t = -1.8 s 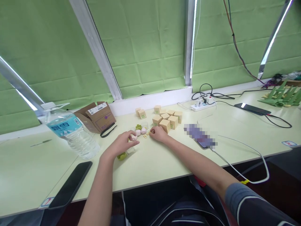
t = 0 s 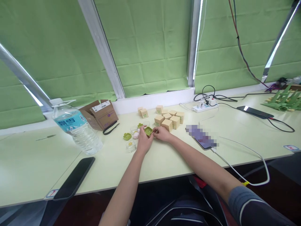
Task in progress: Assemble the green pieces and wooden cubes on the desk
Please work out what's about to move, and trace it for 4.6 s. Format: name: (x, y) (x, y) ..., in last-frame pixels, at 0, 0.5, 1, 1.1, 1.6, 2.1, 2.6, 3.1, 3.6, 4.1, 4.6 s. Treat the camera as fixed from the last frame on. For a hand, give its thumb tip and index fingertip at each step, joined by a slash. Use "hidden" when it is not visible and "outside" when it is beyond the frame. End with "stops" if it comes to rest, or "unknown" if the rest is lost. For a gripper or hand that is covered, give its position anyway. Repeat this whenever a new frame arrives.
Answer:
left hand: (151, 133)/(146, 126) (147, 136)/(149, 127) (150, 136)/(151, 127) (150, 136)/(151, 127) (151, 136)/(151, 127) (153, 136)/(153, 128) stops

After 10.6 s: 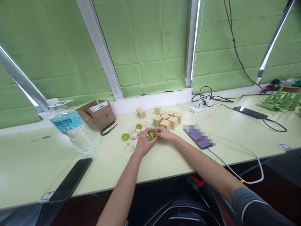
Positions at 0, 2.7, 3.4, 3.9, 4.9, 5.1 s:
green leaf-shaped base: (151, 134) (146, 130) (145, 130) (145, 130) (147, 132) (146, 132)
pale pink flower bud: (134, 136) hidden (153, 130) stops
left hand: (156, 137)/(154, 131) (151, 132)/(145, 125) (150, 132)/(145, 126) (148, 133)/(145, 125) (148, 136)/(149, 128) (148, 136)/(149, 128)

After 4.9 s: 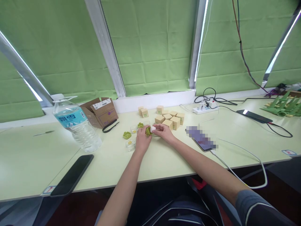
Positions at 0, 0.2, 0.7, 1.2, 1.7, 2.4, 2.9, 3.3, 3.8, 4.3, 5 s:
left hand: (149, 136)/(150, 127) (149, 135)/(151, 127) (152, 136)/(151, 129) (155, 135)/(152, 128) (153, 135)/(152, 126) (153, 137)/(152, 127) (152, 133)/(152, 130) (151, 131)/(152, 128) (150, 130)/(152, 127) stops

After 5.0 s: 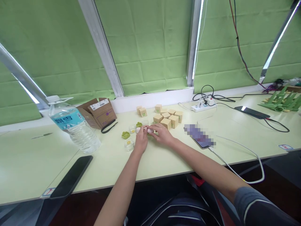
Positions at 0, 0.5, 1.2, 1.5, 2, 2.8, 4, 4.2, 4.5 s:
clear plastic cover with yellow sticker: (129, 145) (129, 145) (129, 145) (129, 145) (129, 145) (129, 145) (127, 141) (134, 127) (149, 130)
left hand: (147, 128)/(149, 127) (147, 129)/(150, 126) (146, 128)/(148, 128) (146, 128)/(148, 128) (153, 133)/(151, 126) (150, 135)/(150, 127) unknown
right hand: (150, 133)/(146, 127) (150, 133)/(147, 127) (150, 133)/(147, 128) (149, 132)/(148, 127) (151, 129)/(149, 126) (150, 133)/(145, 133) (125, 148)/(126, 139) (132, 130)/(133, 125) (146, 132)/(145, 127)

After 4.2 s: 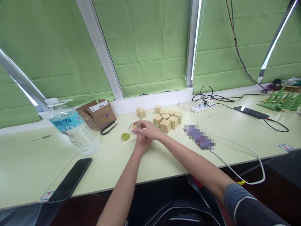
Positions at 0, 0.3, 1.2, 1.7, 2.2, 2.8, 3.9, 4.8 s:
green leaf-shaped base: hidden (145, 134) (139, 129) (144, 130) (145, 129) (146, 129) (151, 130) (153, 130)
pale pink flower bud: hidden hidden (141, 125) (147, 128) (148, 128) (149, 128) hidden hidden
clear plastic cover with yellow sticker: (134, 128) (149, 132) (149, 129) (152, 129) (153, 129) (153, 127) (152, 129) (153, 129)
left hand: (153, 132)/(150, 128) (150, 136)/(149, 131) (144, 128)/(139, 125) (149, 132)/(145, 126) (151, 133)/(147, 125) (151, 132)/(148, 125) (150, 130)/(151, 125) (151, 132)/(150, 129)
right hand: (132, 132)/(133, 127) (145, 133)/(145, 128) (146, 134)/(149, 125) (150, 132)/(149, 127) (151, 130)/(151, 124) (152, 130)/(152, 124) unknown

